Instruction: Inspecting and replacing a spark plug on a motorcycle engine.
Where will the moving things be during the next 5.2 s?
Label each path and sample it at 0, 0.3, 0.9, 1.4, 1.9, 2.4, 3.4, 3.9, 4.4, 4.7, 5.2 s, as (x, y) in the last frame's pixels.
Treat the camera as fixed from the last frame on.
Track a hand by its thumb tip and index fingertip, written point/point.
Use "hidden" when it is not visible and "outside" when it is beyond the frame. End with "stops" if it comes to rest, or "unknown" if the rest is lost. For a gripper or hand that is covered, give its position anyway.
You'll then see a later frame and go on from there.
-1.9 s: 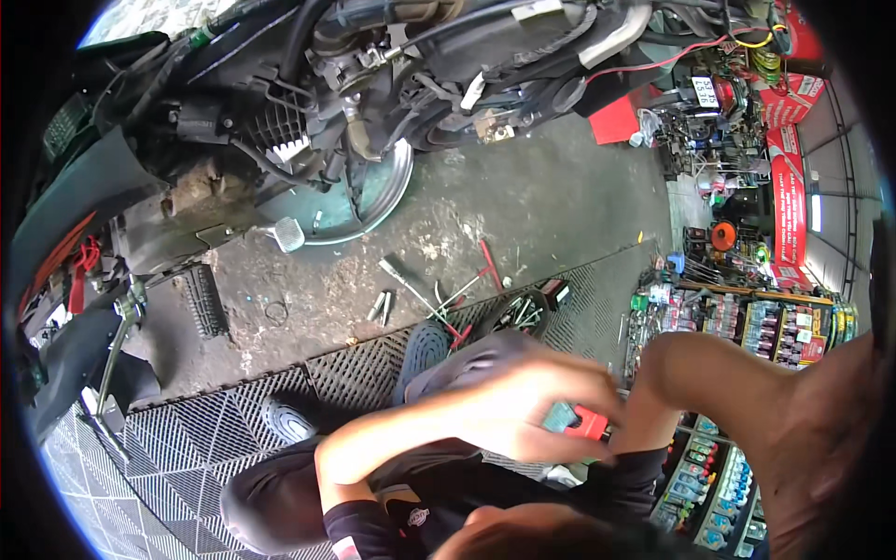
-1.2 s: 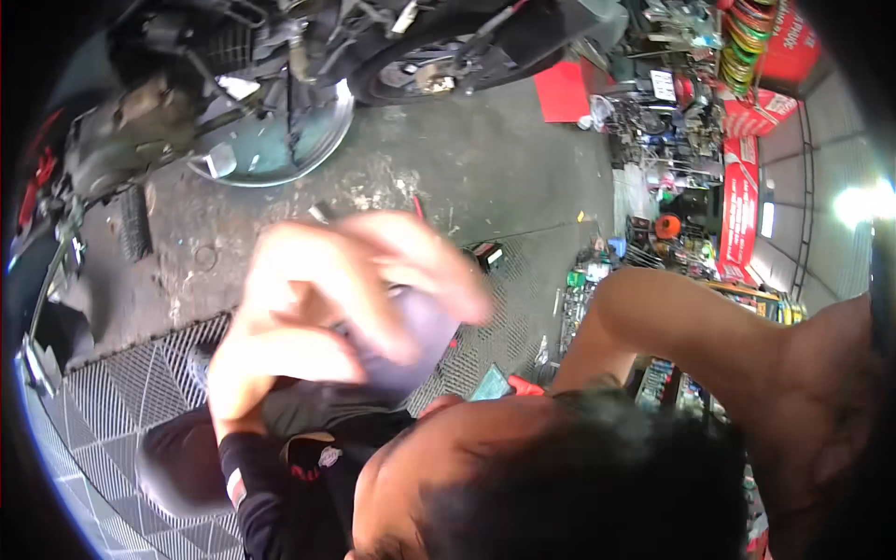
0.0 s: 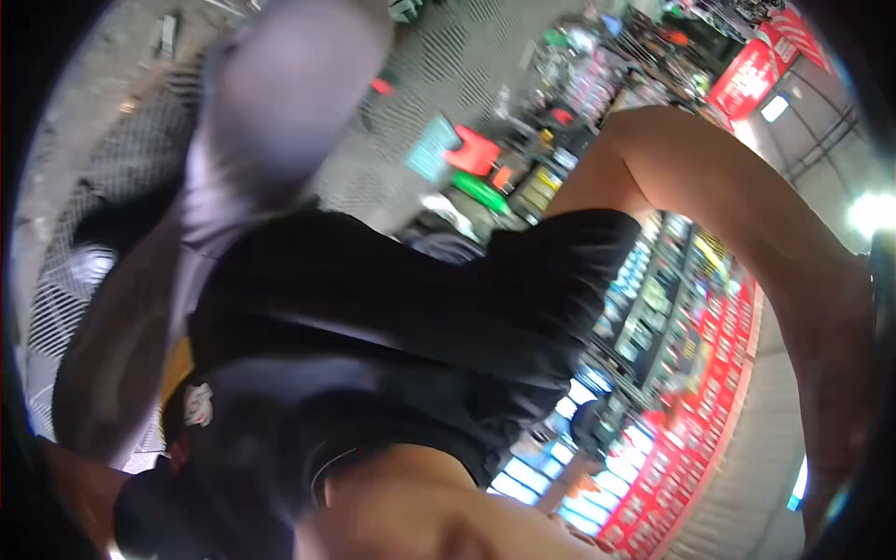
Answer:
left hand: (345, 274)/(382, 239) (229, 155)/(273, 117) (191, 72)/(234, 26) (101, 244)/(90, 215) unknown
right hand: (372, 176)/(367, 108) (297, 6)/outside outside (568, 3)/outside (366, 24)/(380, 21) (352, 60)/(356, 61) (322, 69)/(341, 64) (369, 24)/(365, 28) (334, 60)/(328, 59) (304, 60)/(298, 47) (329, 58)/(334, 61)

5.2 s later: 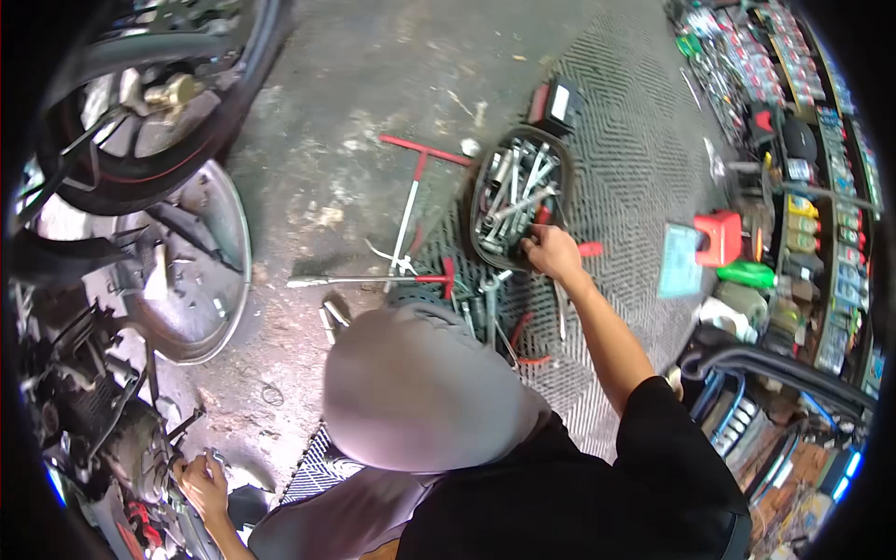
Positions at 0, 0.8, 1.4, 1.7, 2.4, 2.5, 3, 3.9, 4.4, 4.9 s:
small silver open-end wrench: hidden hidden (54, 372) (49, 359) (41, 386) (44, 403) hidden hidden hidden (70, 448)
left hand: (206, 454)/(207, 469) (163, 434)/(163, 431) (44, 387)/(54, 365) (46, 387)/(48, 362) unknown
right hand: (529, 241)/(538, 238) (538, 203)/(546, 190) (54, 365)/(65, 376) (47, 332)/(55, 349) (46, 371)/(65, 378) (47, 410)/(73, 420) unknown

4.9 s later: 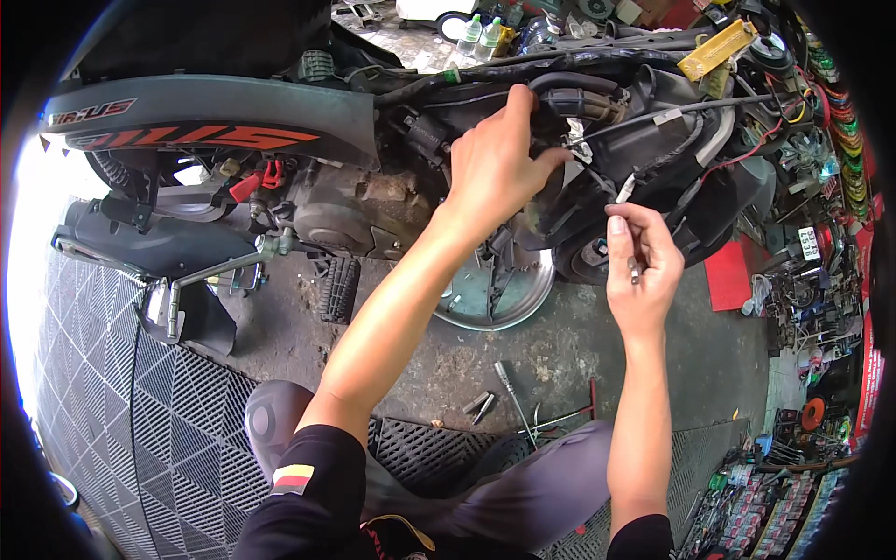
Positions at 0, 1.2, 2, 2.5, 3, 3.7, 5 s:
small silver open-end wrench: (634, 269) (604, 147) (580, 180) (551, 210) (562, 183) (541, 186) (555, 183)
black throttle cable with metal end: (658, 118) (690, 105) (658, 123) (635, 167) stops
left hand: (547, 141)/(525, 114) (547, 147)/(528, 111) (523, 161)/(541, 144) (534, 178)/(531, 166) (530, 179)/(523, 166) (514, 180)/(510, 171) (510, 177)/(509, 173)
right hand: (622, 216)/(613, 213) (616, 144)/(599, 131) (585, 164)/(574, 146) (540, 203)/(530, 206) (535, 173)/(528, 183) (526, 171)/(515, 177) (534, 170)/(535, 183)

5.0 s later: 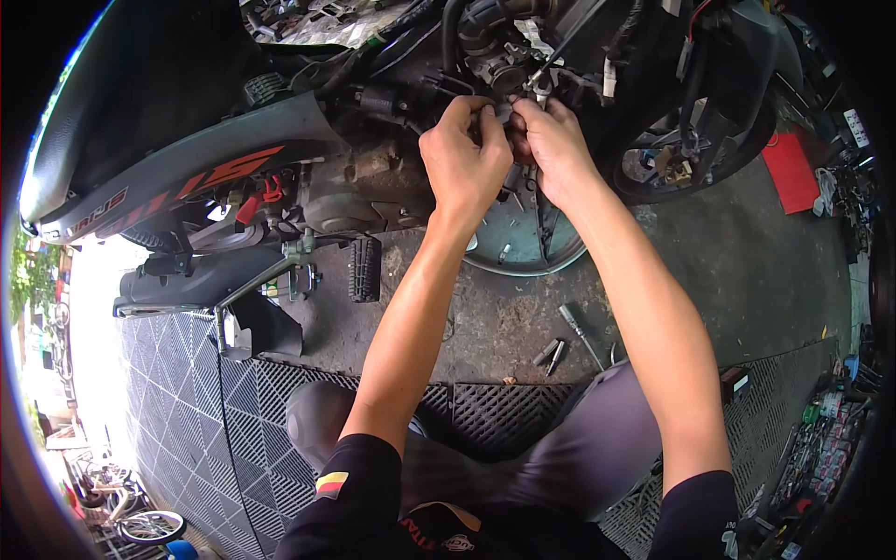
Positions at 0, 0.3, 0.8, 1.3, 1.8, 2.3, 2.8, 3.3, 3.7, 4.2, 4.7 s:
small silver open-end wrench: (540, 99) (539, 101) (539, 98) (535, 98) (539, 97) (535, 100) (571, 103) (568, 104) (565, 101) hidden hidden
black throttle cable with metal end: (575, 31) (575, 31) (575, 31) (575, 31) (575, 31) (575, 31) (583, 40) (596, 23) (590, 21) (660, 56) (643, 108)
left hand: (487, 110)/(487, 106) (494, 113)/(493, 111) (492, 114)/(490, 111) (496, 116)/(494, 113) (495, 114)/(493, 112) (495, 118)/(495, 116) (505, 97)/(517, 99) (515, 96)/(515, 93) (517, 94)/(515, 93) (512, 97)/(524, 117) (526, 117)/(524, 115)
right hand: (512, 94)/(519, 107) (505, 97)/(509, 101) (507, 98)/(510, 101) (505, 98)/(504, 100) (505, 97)/(510, 104) (506, 100)/(506, 106) (537, 104)/(532, 92) (540, 98)/(538, 93) (538, 96)/(537, 88) (615, 131)/(598, 149) (588, 185)/(588, 179)

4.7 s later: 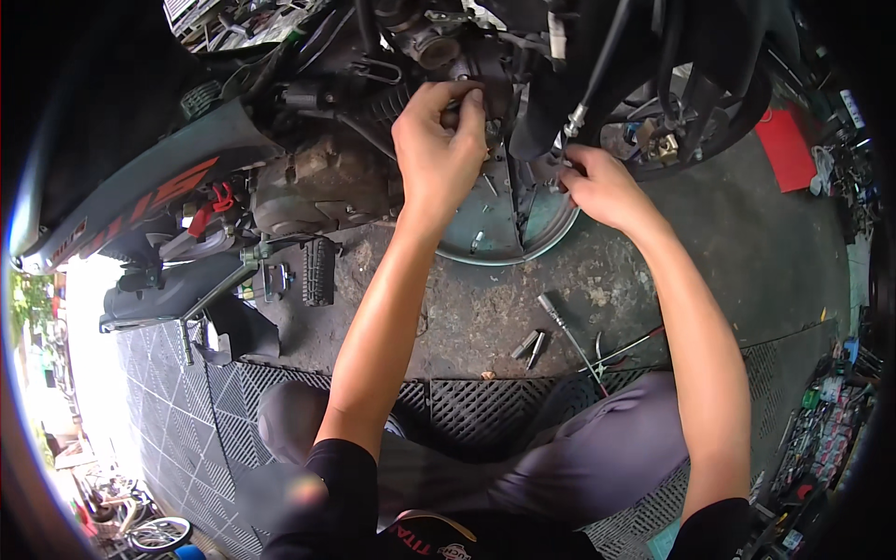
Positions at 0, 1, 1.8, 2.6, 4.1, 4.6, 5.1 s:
small silver open-end wrench: hidden (506, 261) (496, 326) stops
left hand: (476, 93)/(475, 91) (420, 91)/(426, 83) (429, 118)/(416, 94) (303, 42)/(269, 24) (321, 56)/(286, 30) (319, 55)/(287, 30) (320, 58)/(282, 23)
right hand: (560, 165)/(561, 159) (536, 267)/(522, 264) (528, 234)/(517, 225) (546, 66)/(536, 61) (545, 119)/(553, 115) (546, 71)/(539, 58) (512, 67)/(508, 43)

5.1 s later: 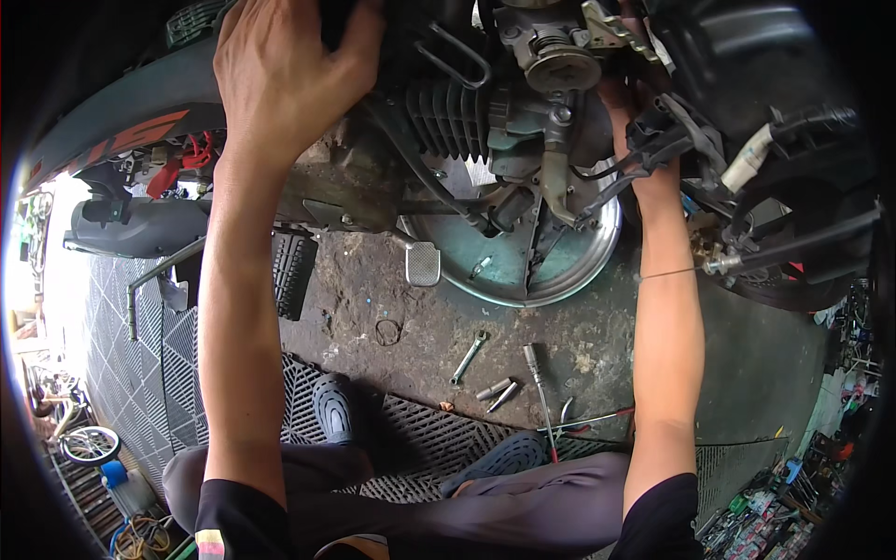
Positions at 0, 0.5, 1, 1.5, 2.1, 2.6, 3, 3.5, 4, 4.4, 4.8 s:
left hand: (365, 2)/outside (365, 5)/outside (375, 3)/outside (375, 6)/outside (377, 5)/outside (384, 3)/outside (374, 12)/(334, 6) (376, 7)/outside (355, 39)/(305, 0) (589, 150)/(590, 107) (599, 146)/(611, 103)
right hand: (602, 102)/(609, 72) (597, 93)/(617, 66) (596, 82)/(628, 43) (619, 81)/(640, 42) (614, 83)/(649, 54) (602, 94)/(628, 59) (611, 79)/(609, 61) (602, 80)/(621, 46) (605, 76)/(614, 37) (610, 78)/(593, 60) (595, 92)/(575, 96)

